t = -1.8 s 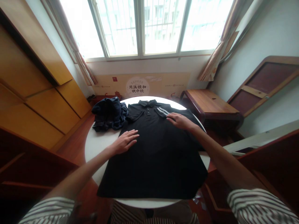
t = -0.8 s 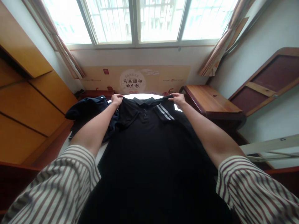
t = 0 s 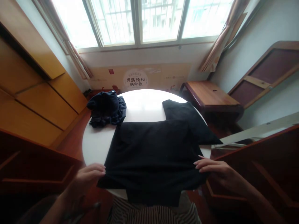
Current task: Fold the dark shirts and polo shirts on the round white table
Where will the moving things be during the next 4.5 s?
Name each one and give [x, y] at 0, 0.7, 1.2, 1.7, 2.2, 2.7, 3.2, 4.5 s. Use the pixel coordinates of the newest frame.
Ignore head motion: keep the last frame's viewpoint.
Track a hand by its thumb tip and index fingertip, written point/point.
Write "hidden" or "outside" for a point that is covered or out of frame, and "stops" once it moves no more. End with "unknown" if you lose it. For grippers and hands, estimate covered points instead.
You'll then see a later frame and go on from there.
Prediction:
black polo shirt with striped sleeve: [153, 159] [154, 157] [154, 156] [154, 157] [154, 157] [154, 156] [152, 155] [156, 139]
left hand: [100, 177]/[105, 179] [125, 125]/[121, 129] [125, 128]/[120, 131] [119, 127]/[114, 131] [122, 125]/[119, 127] [121, 124]/[118, 129] [118, 123]/[116, 126] [136, 114]/[137, 110]
right hand: [208, 175]/[201, 176] [181, 119]/[182, 116] [182, 121]/[185, 117] [184, 121]/[188, 118] [180, 119]/[183, 117] [181, 120]/[186, 117] [184, 118]/[188, 116] [169, 113]/[172, 108]

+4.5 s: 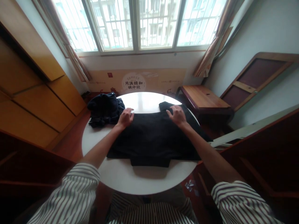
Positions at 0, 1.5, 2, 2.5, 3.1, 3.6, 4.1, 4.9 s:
black polo shirt with striped sleeve: [152, 137] [154, 138] [167, 130] [174, 136] [173, 136] [175, 136] [144, 136] [142, 139]
left hand: [134, 114]/[135, 110] [130, 127]/[130, 119] [193, 141]/[189, 126] [171, 163]/[178, 154] [153, 117]/[153, 119] [152, 112]/[152, 113] [129, 112]/[128, 115] [127, 162]/[136, 158]
right hand: [164, 113]/[168, 109] [150, 147]/[144, 138] [171, 117]/[171, 114] [175, 113]/[177, 110] [182, 136]/[188, 132] [189, 142]/[192, 148] [158, 141]/[163, 147] [160, 148]/[164, 161]

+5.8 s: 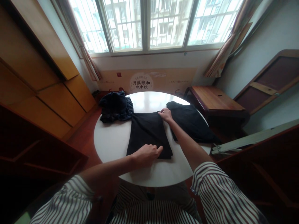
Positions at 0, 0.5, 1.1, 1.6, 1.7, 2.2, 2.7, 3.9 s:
black polo shirt with striped sleeve: [149, 134] [149, 134] [148, 139] [148, 140] [148, 140] [148, 134] [148, 134] [149, 138]
left hand: [153, 157]/[159, 152] [157, 159]/[160, 157] [129, 156]/[135, 152] [129, 158]/[131, 159] [134, 157]/[131, 159] [156, 153]/[158, 152] [164, 149]/[166, 144] [137, 145]/[132, 137]
right hand: [159, 113]/[160, 113] [160, 112]/[161, 112] [137, 114]/[137, 113] [136, 113]/[135, 113] [137, 112]/[137, 112] [158, 114]/[160, 113] [150, 114]/[151, 112] [152, 118]/[156, 118]

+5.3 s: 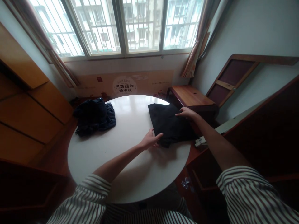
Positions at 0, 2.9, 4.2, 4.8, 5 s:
black polo shirt with striped sleeve: [169, 124] [154, 134] stops
navy button-up shirt: [94, 114] [120, 154] [131, 123] [130, 113] [121, 114]
left hand: [162, 131]/[155, 127] [104, 134]/[103, 145] [113, 106]/[112, 107] [102, 123]/[105, 119] [71, 105]/[77, 112]

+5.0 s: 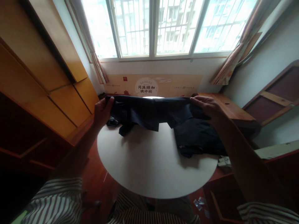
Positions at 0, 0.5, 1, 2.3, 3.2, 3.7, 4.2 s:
navy button-up shirt: [149, 112] [146, 153] [150, 154] [160, 162] [158, 158] [154, 153] [149, 143]
left hand: [113, 98]/[114, 105] [121, 128]/[119, 131] [135, 129]/[139, 125] [159, 140]/[157, 143] [156, 119]/[154, 122] [158, 136]/[156, 130] [135, 116]/[133, 120]
right hand: [189, 98]/[187, 102] [171, 154]/[177, 155] unknown

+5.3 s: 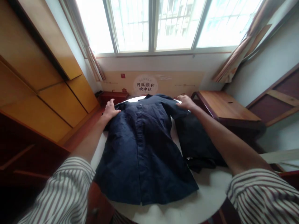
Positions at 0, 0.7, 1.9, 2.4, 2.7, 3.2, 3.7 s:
navy button-up shirt: [143, 146] [139, 142] [142, 152] [145, 151] [148, 151] [146, 151] [145, 151]
left hand: [124, 108]/[117, 100] [130, 184]/[134, 175] [150, 152]/[151, 139] [153, 157]/[155, 141] [166, 171]/[169, 153] [178, 190]/[176, 162] [170, 183]/[173, 175]
right hand: [171, 102]/[173, 98] [173, 170]/[166, 155] [162, 121]/[164, 120] unknown

